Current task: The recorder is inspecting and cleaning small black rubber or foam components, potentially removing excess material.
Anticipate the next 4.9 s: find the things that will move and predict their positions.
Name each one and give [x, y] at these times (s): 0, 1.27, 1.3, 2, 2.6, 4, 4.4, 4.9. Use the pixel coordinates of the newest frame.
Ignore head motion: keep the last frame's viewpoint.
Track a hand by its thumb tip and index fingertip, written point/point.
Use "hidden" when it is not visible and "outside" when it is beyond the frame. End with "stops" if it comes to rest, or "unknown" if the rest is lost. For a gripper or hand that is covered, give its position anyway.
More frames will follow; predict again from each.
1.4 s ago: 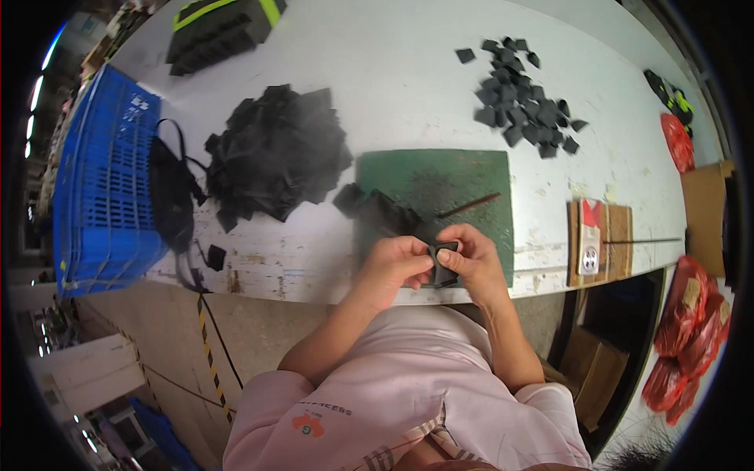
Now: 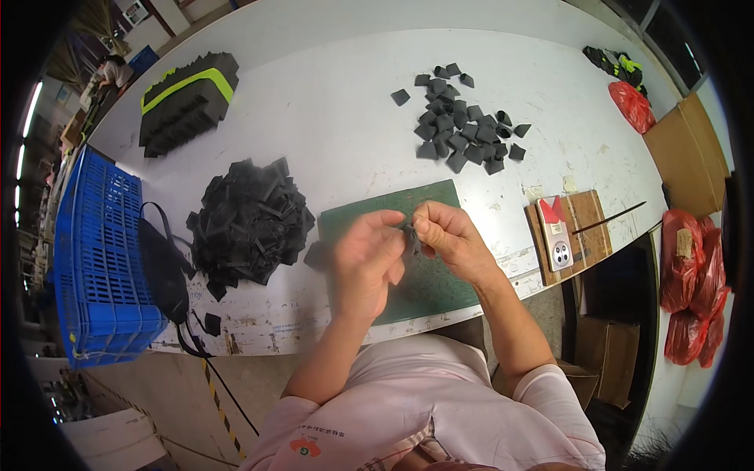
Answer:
small black rubber piece: [411, 235] [399, 236] [400, 237] [504, 121] hidden hidden hidden hidden
left hand: [396, 235]/[397, 218] [376, 237]/[382, 228] [379, 240]/[385, 230] [324, 258]/[317, 251] [312, 263]/[309, 262] [385, 281]/[386, 277] [385, 284]/[384, 280] [379, 276]/[382, 273]
right hand: [418, 219]/[421, 237] [417, 246]/[421, 229] [419, 245]/[422, 230] [491, 150]/[460, 169] [367, 292]/[376, 288] [401, 287]/[401, 274] [401, 289]/[403, 279] [397, 284]/[397, 273]

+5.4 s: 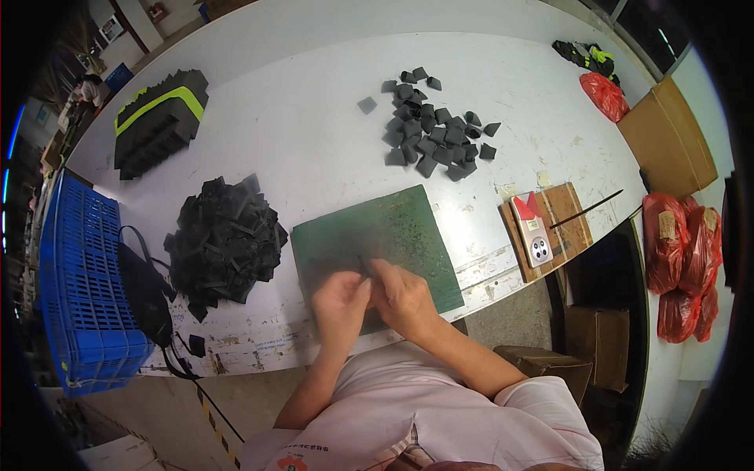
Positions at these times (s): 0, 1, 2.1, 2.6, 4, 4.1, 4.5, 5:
small black rubber piece: [368, 283] [379, 281] [367, 249] [379, 247] hidden hidden hidden hidden
small black rubber piece: hidden hidden hidden hidden [340, 258] [344, 267] [340, 275] [319, 284]
left hand: [366, 283]/[362, 278] [373, 280]/[368, 266] [341, 253]/[347, 236] [362, 247]/[367, 234] [339, 275]/[334, 270] [341, 278]/[338, 272] [334, 278]/[335, 274] [310, 281]/[313, 275]
right hand: [380, 286]/[377, 262] [392, 269]/[391, 279] [371, 268]/[383, 242] [384, 258]/[389, 247] [372, 290]/[373, 295] [365, 288]/[366, 290] [341, 282]/[345, 275] [326, 277]/[322, 282]

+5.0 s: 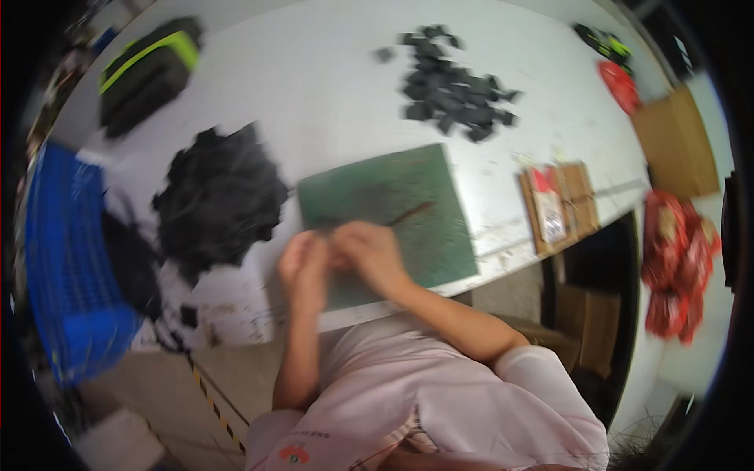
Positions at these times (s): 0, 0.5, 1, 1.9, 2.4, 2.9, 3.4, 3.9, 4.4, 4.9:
small black rubber piece: [328, 245] [313, 239] [384, 175] stops
small black rubber piece: hidden hidden [364, 246] [344, 259] [340, 252] [412, 246] [411, 242] [397, 204] [395, 201] [381, 202]
left hand: [319, 242]/[321, 236] [299, 241]/[303, 239] [336, 251]/[345, 246] [348, 261]/[347, 259] [340, 253]/[338, 244] [360, 229]/[365, 218] [388, 220]/[409, 207] [383, 198]/[391, 183] [390, 208]/[397, 187] [368, 191]/[370, 187]
right hand: [338, 239]/[333, 244] [345, 215]/[341, 223] [366, 230]/[355, 235] [359, 258]/[358, 251] [367, 253]/[369, 242] [438, 227]/[430, 249] [453, 224]/[447, 248] [423, 181]/[429, 209] [416, 191]/[416, 208] [406, 225]/[423, 196]

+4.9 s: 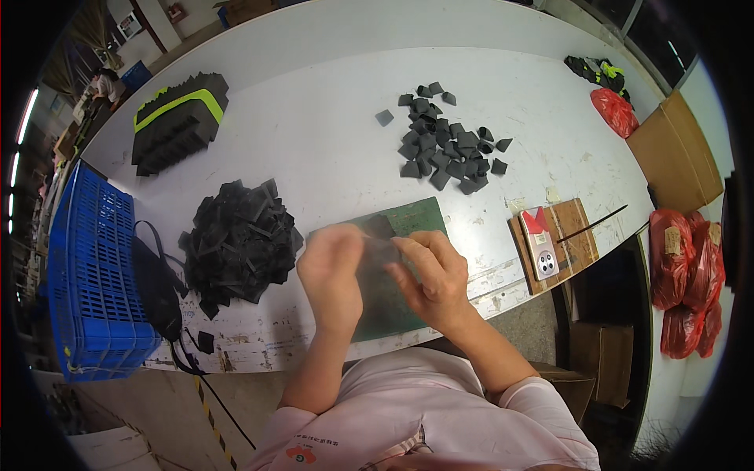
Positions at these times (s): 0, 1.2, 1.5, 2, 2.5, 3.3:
small black rubber piece: [377, 226] [377, 226] [377, 226] [377, 226] [376, 225] [313, 151]
small black rubber piece: [381, 251] [396, 260] [402, 252] [434, 132] [395, 110] [395, 110]
left hand: [353, 238]/[356, 235] [370, 258]/[365, 259] [390, 255]/[386, 237] [348, 245]/[345, 230] [342, 274]/[335, 265] [323, 272]/[316, 271]
right hand: [388, 266]/[399, 241] [404, 264]/[406, 250] [407, 262]/[408, 250] [436, 169]/[436, 158] [380, 240]/[382, 227] [437, 241]/[455, 242]

